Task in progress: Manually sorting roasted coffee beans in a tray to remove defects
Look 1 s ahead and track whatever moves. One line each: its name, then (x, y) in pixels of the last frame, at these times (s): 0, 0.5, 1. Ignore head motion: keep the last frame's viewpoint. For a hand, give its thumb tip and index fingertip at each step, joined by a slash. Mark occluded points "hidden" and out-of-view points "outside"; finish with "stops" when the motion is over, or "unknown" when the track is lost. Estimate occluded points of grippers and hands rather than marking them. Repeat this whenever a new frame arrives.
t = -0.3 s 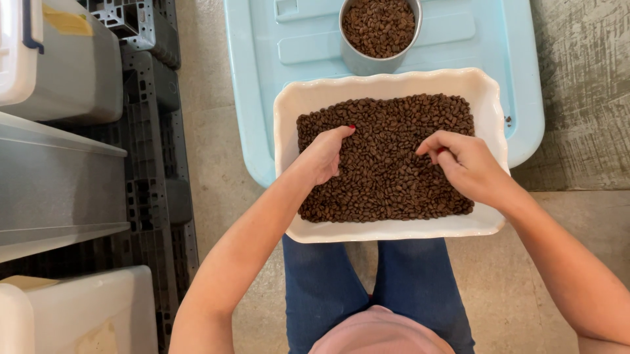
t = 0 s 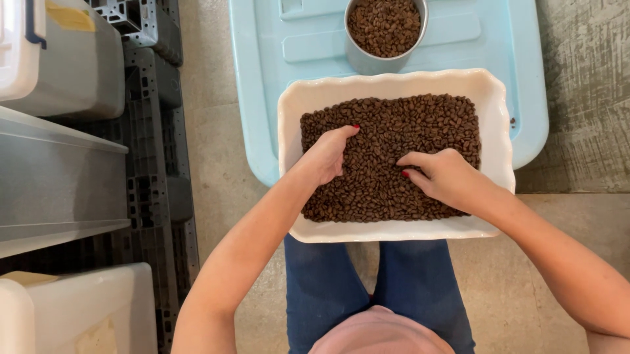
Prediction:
right hand: (415, 170)/(403, 168) (408, 171)/(401, 169) (408, 166)/(415, 166)

